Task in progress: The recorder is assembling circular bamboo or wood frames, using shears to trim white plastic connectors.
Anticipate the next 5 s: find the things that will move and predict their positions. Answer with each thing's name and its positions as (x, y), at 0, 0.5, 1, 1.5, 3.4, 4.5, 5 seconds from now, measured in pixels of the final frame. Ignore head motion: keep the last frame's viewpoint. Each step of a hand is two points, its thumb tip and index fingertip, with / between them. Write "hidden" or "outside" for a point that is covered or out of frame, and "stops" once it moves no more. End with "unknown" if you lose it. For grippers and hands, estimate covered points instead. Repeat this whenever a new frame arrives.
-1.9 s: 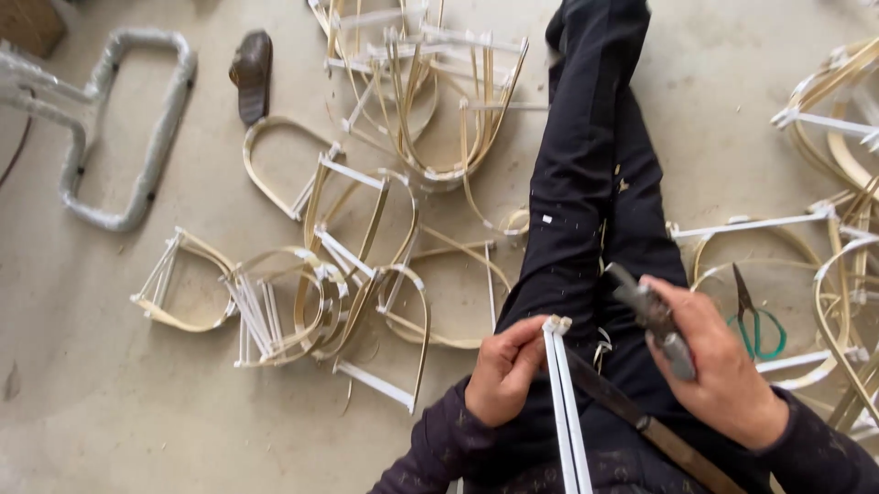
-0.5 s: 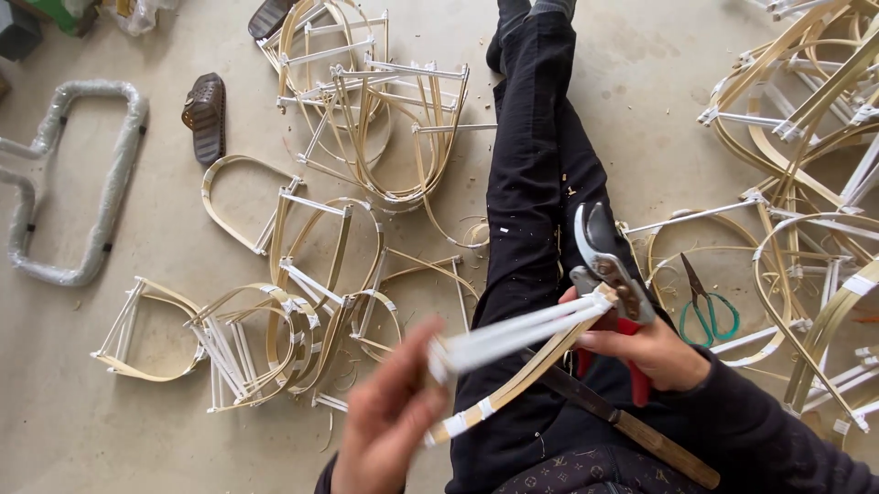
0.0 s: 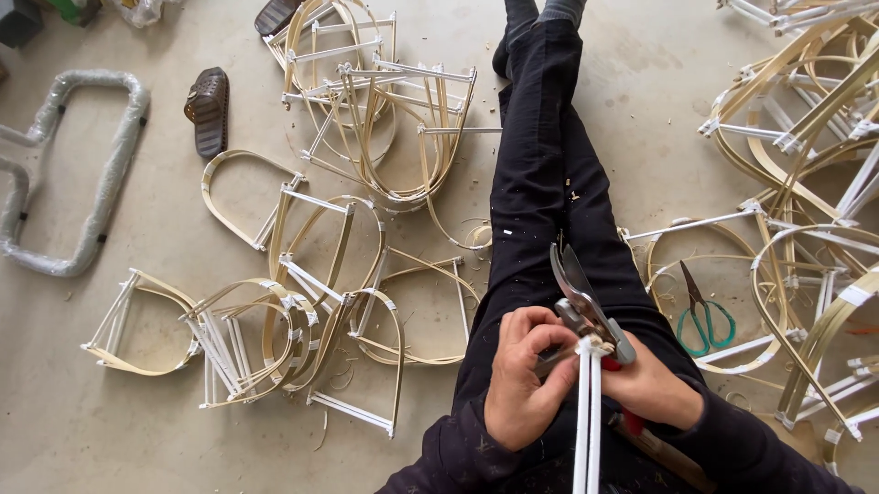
red-handled pruning shears: (597, 327) (778, 312) (606, 358) (604, 360) (570, 313) (561, 323) (556, 327)
bamboo hoop frame with white crossbars: (586, 412) (556, 407) (558, 410) (560, 418) hidden hidden hidden
bamboo hoop frame with white crossbars: (419, 313) (419, 313) (419, 313) (419, 313) (419, 313) (479, 296) (523, 304)
left hand: (574, 359)/(570, 333) (543, 347)/(557, 324) (543, 352)/(555, 326) (546, 358)/(561, 338) (421, 247)/(414, 248) (422, 342)/(442, 323) (450, 381)/(461, 347)
right hand: (579, 369)/(565, 334) (688, 309)/(717, 274) (618, 376)/(598, 315) (605, 373)/(590, 327) (686, 295)/(672, 261) (573, 300)/(563, 260) (555, 291)/(551, 275)

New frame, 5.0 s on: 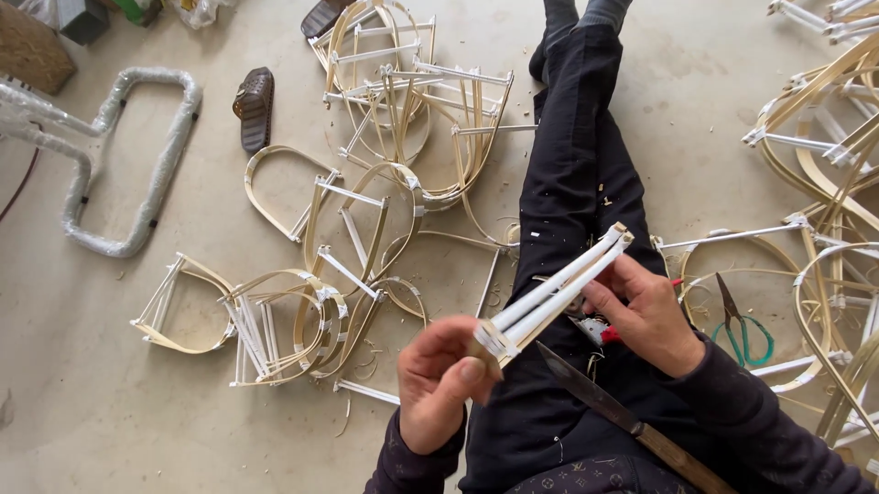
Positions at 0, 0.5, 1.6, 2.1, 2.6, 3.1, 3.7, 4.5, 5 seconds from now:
red-handled pruning shears: (599, 324) (599, 324) (668, 317) (614, 363) (621, 366) (634, 366) (634, 338) (624, 328) (687, 329)
bamboo hoop frame with white crossbars: (552, 299) (502, 379) (549, 397) (559, 411) (558, 420) (569, 427) (574, 436) (566, 412) (574, 415)
left hand: (481, 362)/(493, 331) (430, 283)/(430, 259) (530, 330)/(543, 313) (541, 348)/(554, 327) (558, 357)/(574, 338) (570, 360)/(587, 343) (561, 364)/(579, 347) (556, 360)/(567, 324) (561, 340)/(579, 322)
right hand: (586, 289)/(582, 273) (589, 385)/(576, 322) (639, 349)/(636, 300) (617, 387)/(599, 315) (626, 400)/(607, 323) (626, 385)/(615, 329) (617, 349)/(625, 339) (592, 365)/(574, 336) (669, 335)/(676, 285)

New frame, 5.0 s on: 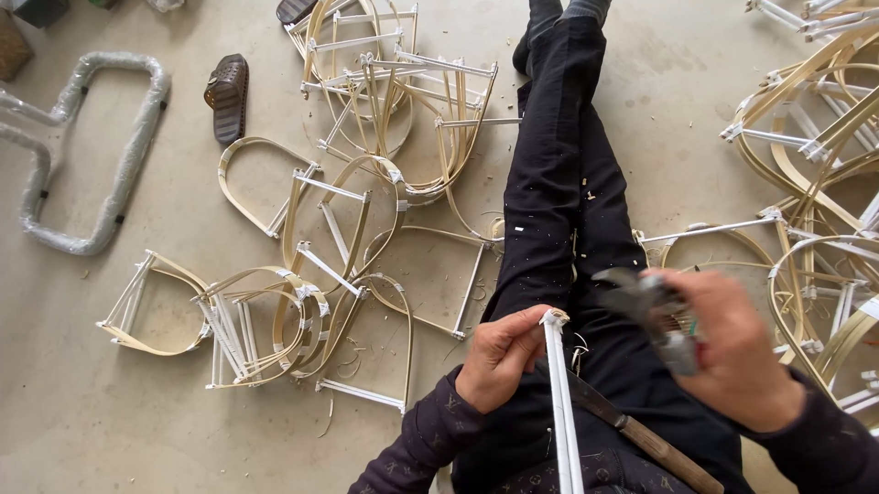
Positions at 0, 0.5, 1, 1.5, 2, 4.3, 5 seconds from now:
red-handled pruning shears: (665, 318) (717, 291) (616, 355) (612, 354) (589, 301) (612, 293) (573, 274)
bamboo hoop frame with white crossbars: (556, 405) (567, 403) (560, 403) (569, 410) (505, 379) hidden hidden
bamboo hoop frame with white crossbars: (479, 178) (479, 178) (479, 178) (479, 178) (479, 178) (605, 205) (551, 299)
left hand: (543, 332)/(560, 313) (549, 335)/(565, 320) (553, 343)/(572, 328) (558, 349)/(578, 335) (470, 297)/(482, 279) (454, 243)/(456, 214) unknown
right hand: (647, 324)/(654, 274) (662, 309)/(684, 264) (627, 377)/(602, 313) (606, 365)/(599, 327) (576, 340)/(590, 276) (662, 281)/(652, 271) (567, 296)/(557, 278)

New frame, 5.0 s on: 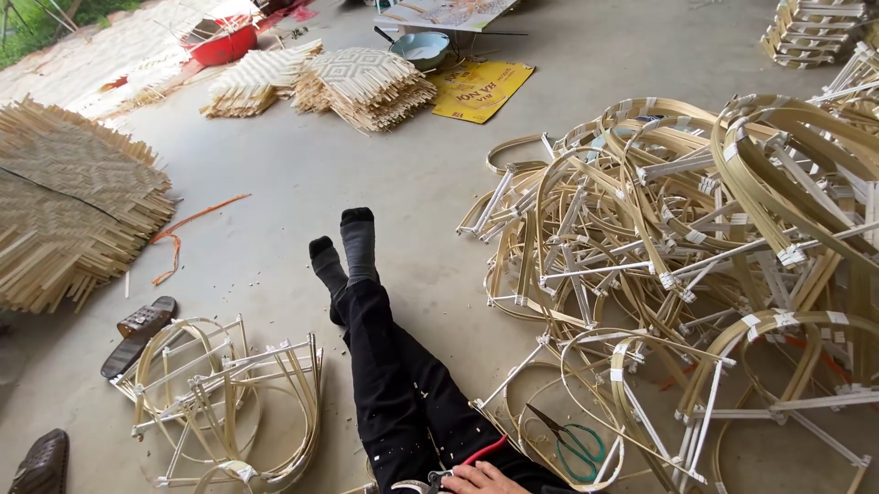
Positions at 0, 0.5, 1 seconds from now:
red-handled pruning shears: (456, 475) outside (465, 449)
right hand: outside/(447, 488) outside/(454, 464) (453, 486)/(455, 441)

